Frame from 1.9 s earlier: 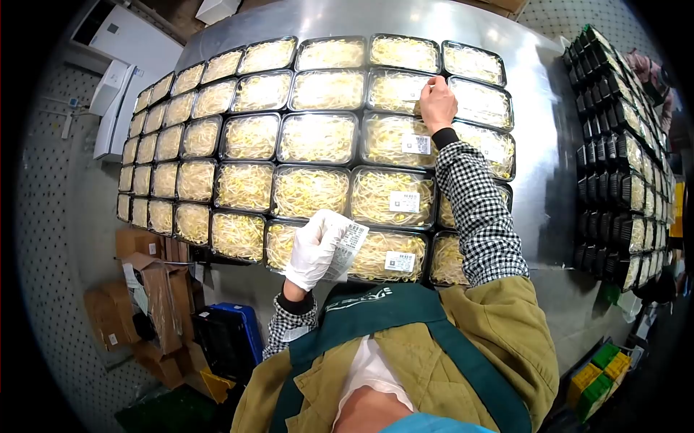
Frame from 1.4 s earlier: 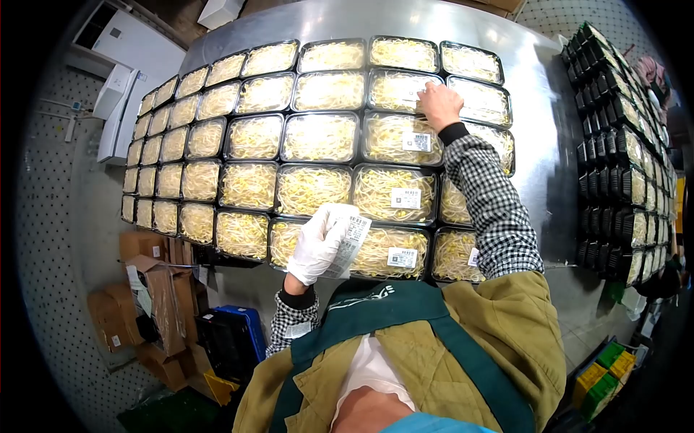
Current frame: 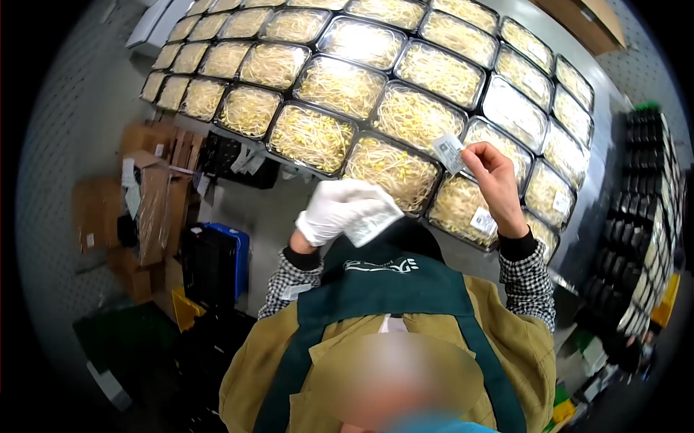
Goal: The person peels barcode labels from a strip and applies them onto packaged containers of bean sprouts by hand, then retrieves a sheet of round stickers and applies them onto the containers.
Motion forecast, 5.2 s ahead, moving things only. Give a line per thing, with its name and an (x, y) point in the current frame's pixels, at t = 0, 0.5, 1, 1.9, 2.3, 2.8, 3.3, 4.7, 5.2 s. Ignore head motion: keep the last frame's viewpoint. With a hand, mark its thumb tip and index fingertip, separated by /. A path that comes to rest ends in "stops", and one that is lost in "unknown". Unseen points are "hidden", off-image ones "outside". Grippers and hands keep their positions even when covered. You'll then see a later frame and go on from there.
strip of barcode labels: (372, 220) (339, 218) (336, 206) (354, 143) (356, 145) (369, 110) (322, 113) (238, 170) (265, 119)
white barcode label: (448, 153) (401, 177) stops
left hand: (378, 205)/(380, 197) (334, 208)/(336, 208) (334, 195)/(347, 182) (360, 118)/(361, 117) (369, 130)/(380, 115) (370, 94)/(369, 96) (323, 103)/(331, 83) (240, 156)/(248, 151) (266, 106)/(270, 108)
right hand: (462, 156)/(458, 161) (366, 211)/(371, 200) (430, 125)/(446, 125) (439, 80)/(448, 81) (484, 40)/(490, 45) (389, 103)/(382, 101) (476, 12)/(489, 13) (344, 86)/(354, 91) (279, 111)/(280, 108)

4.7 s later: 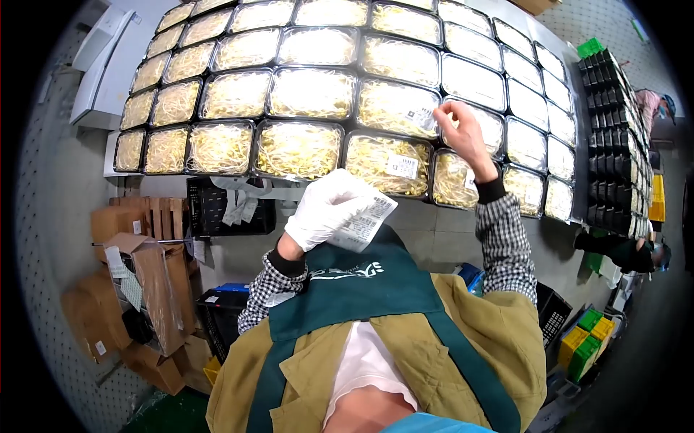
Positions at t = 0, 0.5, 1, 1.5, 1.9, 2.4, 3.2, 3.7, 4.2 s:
strip of barcode labels: (364, 221) (382, 156) (373, 141) (384, 130) (371, 106) (365, 117) (230, 213) (236, 208) (252, 181)
white barcode label: hidden hidden hidden hidden hidden hidden (329, 140) (304, 147) hidden
left hand: (362, 204)/(368, 195) (378, 141)/(375, 143) (373, 122)/(377, 108) (385, 115)/(390, 108) (364, 85)/(366, 84) (366, 111)/(372, 98) (216, 206)/(220, 188) (227, 199)/(231, 193) (245, 164)/(248, 166)
right hand: (436, 112)/(441, 114) (405, 145)/(397, 142) (418, 57)/(431, 48) (433, 19)/(436, 24) (406, 33)/(405, 30) outside (329, 128)/(336, 129) (300, 149)/(306, 147) (262, 174)/(264, 172)

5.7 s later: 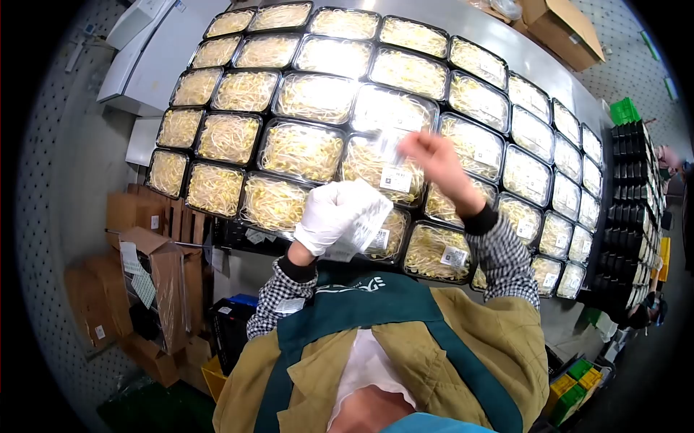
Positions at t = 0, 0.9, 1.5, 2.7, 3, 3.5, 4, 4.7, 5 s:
strip of barcode labels: (361, 225) (359, 216) (323, 209) (214, 287) (231, 266) (225, 252) (250, 226) (260, 197) (235, 172)
white barcode label: hidden (410, 61) (413, 34) hidden hidden hidden hidden hidden hidden
white barcode label: hidden hidden hidden hidden hidden hidden hidden (301, 89) (344, 59)
left hand: (368, 200)/(371, 199) (374, 193)/(381, 185) (318, 201)/(323, 193) (211, 281)/(217, 279) (231, 256)/(231, 256) (227, 239)/(231, 221) (250, 211)/(257, 201) (267, 168)/(272, 164) (238, 155)/(241, 135)
right hand: (402, 147)/(398, 152) (424, 63)/(422, 69) (370, 75)/(373, 74) (278, 208)/(285, 206) (233, 262)/(237, 253) (303, 152)/(310, 149) (317, 108)/(326, 111) (308, 87)/(312, 93) (340, 54)/(358, 48)

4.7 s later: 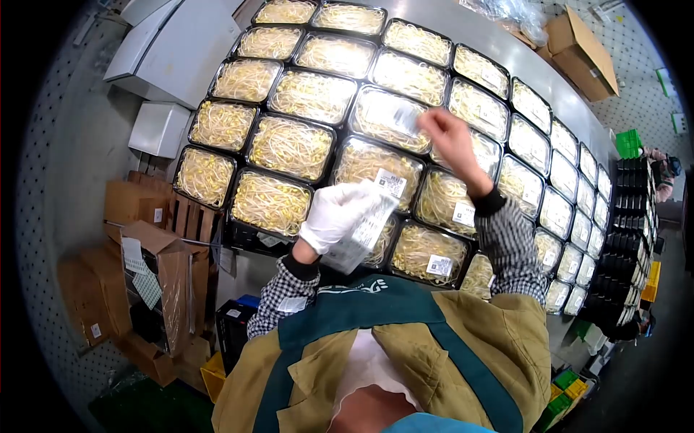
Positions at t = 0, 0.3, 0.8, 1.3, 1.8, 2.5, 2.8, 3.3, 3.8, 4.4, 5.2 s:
strip of barcode labels: (361, 232) (350, 207) (363, 216) (333, 208) (234, 290) (245, 275) (235, 256) (253, 230) (254, 192) (244, 182) (237, 176)
white barcode label: (406, 118) (423, 83) (421, 81) (420, 80) hidden hidden hidden hidden hidden hidden hidden
white barcode label: hidden hidden (417, 80) (428, 42) (364, 57) hidden hidden hidden hidden hidden hidden
white barcode label: hidden hidden hidden hidden (305, 206) (281, 208) stops
white barcode label: hidden hidden hidden hidden hidden (272, 206) (296, 158) (298, 151) stops
left hand: (372, 202)/(375, 197) (355, 189)/(356, 164) (376, 187)/(376, 183) (331, 189)/(332, 182) (234, 279)/(238, 273) (247, 261)/(250, 255) (234, 242)/(236, 228) (255, 208)/(260, 201) (254, 162)/(255, 160) (252, 150)/(257, 143) (233, 155)/(238, 153)
right hand: (419, 121)/(417, 125) (422, 79)/(439, 76) (425, 84)/(423, 88) (428, 44)/(436, 37) (304, 205)/(309, 202) (278, 209)/(283, 208) (296, 148)/(307, 144) (316, 100)/(323, 101) (265, 161)/(269, 160) (325, 65)/(335, 62) (347, 25)/(353, 17)

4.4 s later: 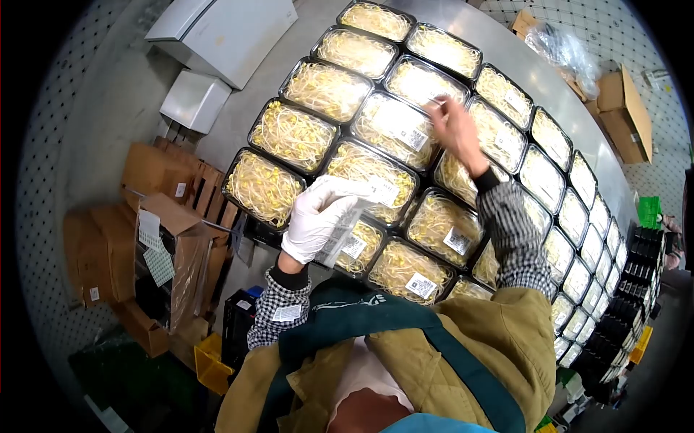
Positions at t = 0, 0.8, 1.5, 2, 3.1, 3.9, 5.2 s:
strip of barcode labels: (339, 233) (332, 225) (292, 238) (305, 203) (285, 228) (290, 238) (264, 303)
left hand: (353, 198)/(359, 192) (330, 199)/(334, 196) (291, 226)/(292, 209) (306, 193)/(302, 192) (285, 205)/(272, 229) (281, 224)/(281, 225) (262, 290)/(263, 281)
right hand: (428, 107)/(435, 105) (449, 63)/(455, 55) (386, 20)/(394, 19) (321, 182)/(321, 184) (300, 221)/(303, 212) (292, 195)/(295, 187) (256, 200)/(269, 196)

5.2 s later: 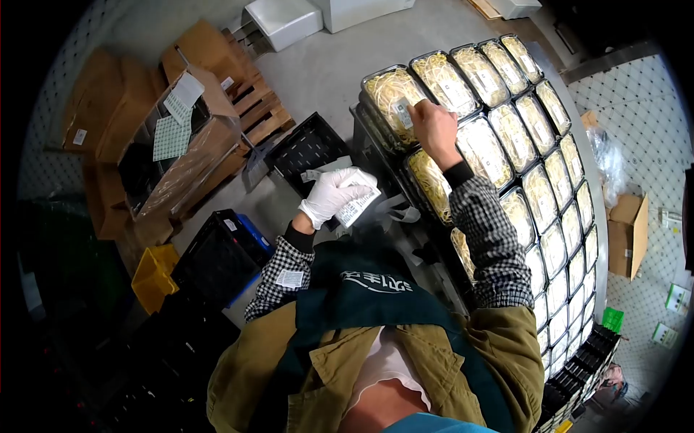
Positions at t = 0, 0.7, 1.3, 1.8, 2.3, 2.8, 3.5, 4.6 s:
black container of bean sprouts: (502, 66) (502, 66) (502, 66) (495, 63) (528, 146) (511, 191) (508, 190) (516, 196)
left hand: (368, 190)/(371, 182) (380, 167)/(382, 166) (360, 165)/(367, 160) (365, 155)/(377, 156) (510, 189)/(538, 143) (502, 221)/(528, 191) (507, 216)/(530, 196) (522, 207)/(534, 201)
right hand: (410, 109)/(420, 114) (510, 146)/(513, 143) (516, 94)/(521, 93) (522, 75)/(525, 80) (569, 154)/(558, 151) (506, 235)/(547, 193) (509, 215)/(537, 192) (540, 232)/(545, 227)

